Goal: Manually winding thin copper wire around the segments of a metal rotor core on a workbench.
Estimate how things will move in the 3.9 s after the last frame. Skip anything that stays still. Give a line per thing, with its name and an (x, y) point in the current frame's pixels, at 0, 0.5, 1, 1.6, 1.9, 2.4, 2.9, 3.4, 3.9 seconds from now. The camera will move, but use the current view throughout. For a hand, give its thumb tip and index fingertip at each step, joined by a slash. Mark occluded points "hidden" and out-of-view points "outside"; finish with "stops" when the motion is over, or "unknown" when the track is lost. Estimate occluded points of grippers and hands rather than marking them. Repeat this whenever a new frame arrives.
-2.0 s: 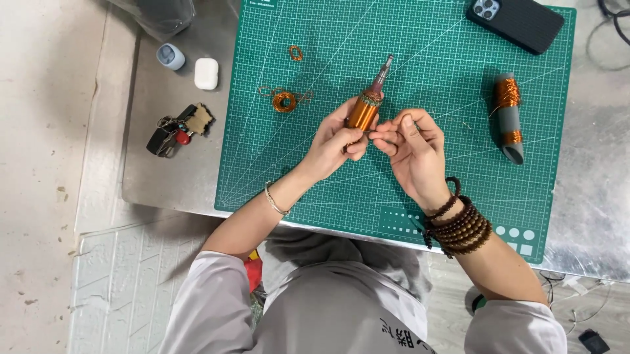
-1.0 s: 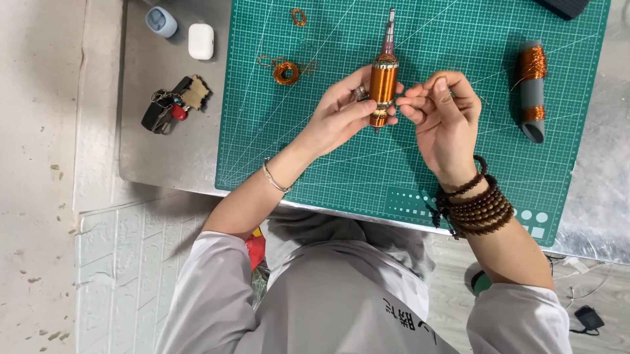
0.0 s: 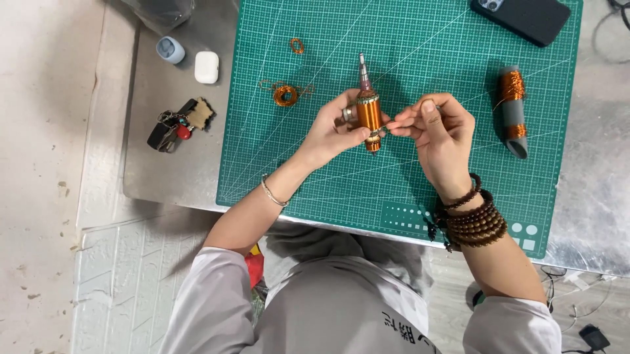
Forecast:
copper-wound metal rotor: (369, 111) (369, 111) (367, 110) (362, 108) (369, 116) (369, 116) (369, 113) (360, 107) (357, 106)
thin copper wire strand: (423, 101) (418, 105) (399, 121) (397, 127) (444, 101) (506, 75) (419, 106) (397, 124) (398, 126)
left hand: (373, 134)/(378, 100) (378, 132)/(372, 95) (380, 127)/(367, 98) (376, 123)/(362, 93) (380, 138)/(372, 102) (380, 135)/(375, 101) (381, 131)/(372, 98) (372, 122)/(358, 95) (370, 122)/(354, 94)
right hand: (430, 100)/(416, 109) (423, 103)/(416, 88) (399, 119)/(403, 122) (398, 128)/(400, 127) (449, 97)/(446, 102) (515, 76)/(507, 90) (420, 107)/(420, 98) (397, 123)/(399, 129) (398, 126)/(401, 134)

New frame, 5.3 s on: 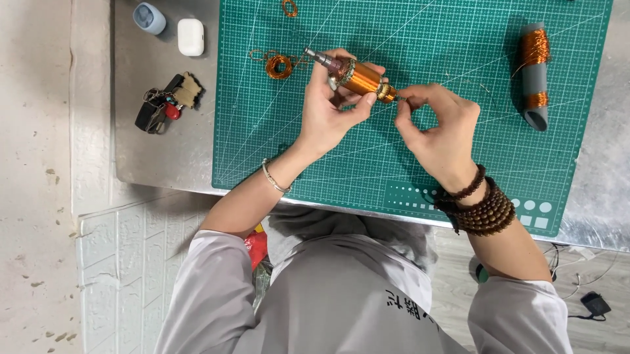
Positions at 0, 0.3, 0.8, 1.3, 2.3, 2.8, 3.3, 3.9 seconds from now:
right hand: (403, 100)/(399, 97) (394, 99)/(393, 100) (412, 90)/(406, 84) (401, 95)/(398, 100) (398, 100)/(398, 105) (396, 98)/(395, 103) stops

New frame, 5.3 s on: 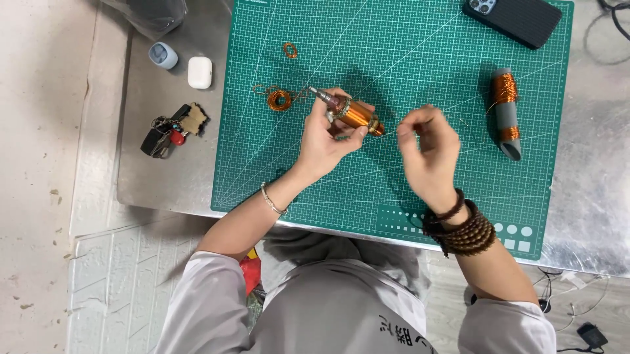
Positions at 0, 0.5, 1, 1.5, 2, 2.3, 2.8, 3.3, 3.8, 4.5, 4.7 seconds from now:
copper-wound metal rotor: (352, 114) (367, 126) (358, 115) (363, 120) (366, 123) (365, 123) (364, 123) (361, 116) (364, 119) stops
thin copper wire strand: (397, 130) (464, 97) (393, 126) (382, 137) (397, 127) (425, 119) (456, 97) (391, 125) (380, 135) stops
left hand: (366, 129)/(348, 101) (380, 148)/(369, 113) (371, 131)/(359, 99) (375, 139)/(366, 103) (375, 142)/(368, 106) (376, 143)/(369, 109) (373, 143)/(369, 111) (368, 134)/(361, 103) (371, 137)/(368, 102) (369, 137)/(369, 106) (375, 142)/(374, 103)
right hand: (404, 124)/(402, 127) (469, 96)/(469, 96) (391, 136)/(384, 114) (383, 137)/(381, 136) (400, 125)/(401, 131) (430, 108)/(426, 115) (463, 90)/(461, 101) (392, 132)/(385, 117) (380, 135)/(379, 135) (381, 135)/(381, 138) (381, 133)/(383, 138)

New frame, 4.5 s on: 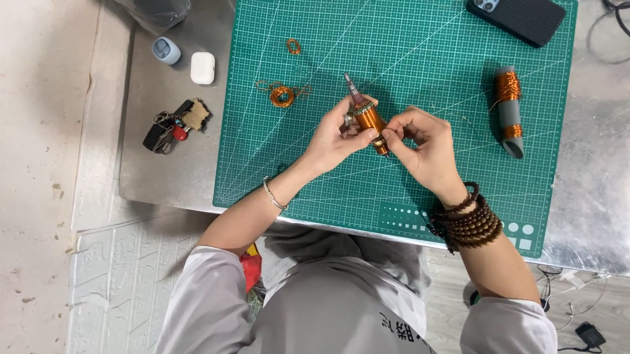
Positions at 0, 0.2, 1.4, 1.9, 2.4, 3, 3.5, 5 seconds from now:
thin copper wire strand: (385, 130) (388, 129) (395, 124) (397, 123) (399, 123) (437, 127) (477, 112) (406, 121)
left hand: (372, 133)/(373, 102) (379, 138)/(378, 100) (378, 137)/(381, 102) (379, 135)/(383, 96) (377, 136)/(379, 97) (368, 129)/(372, 95) (366, 128)/(370, 93) (377, 128)/(372, 88)
right hand: (385, 131)/(385, 134) (385, 130)/(387, 134) (393, 123)/(397, 127) (395, 122)/(397, 126) (399, 122)/(401, 126) (435, 127)/(435, 135) (479, 112)/(475, 118) (408, 118)/(404, 118)

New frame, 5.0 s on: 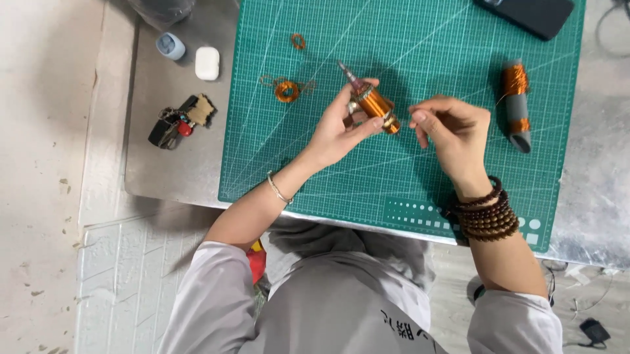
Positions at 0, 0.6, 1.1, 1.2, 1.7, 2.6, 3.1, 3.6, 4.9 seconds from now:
thin copper wire strand: (412, 113) (412, 115) (408, 111) (406, 120) (402, 124) (402, 122) (402, 123) (399, 123) (394, 115)
right hand: (414, 110)/(411, 111) (413, 112)/(411, 113) (411, 111)/(410, 114) (406, 118)/(407, 120) (404, 122)/(404, 128) (403, 122)/(402, 127) (402, 122)/(404, 126) (399, 121)/(402, 126) (396, 115)/(395, 113)

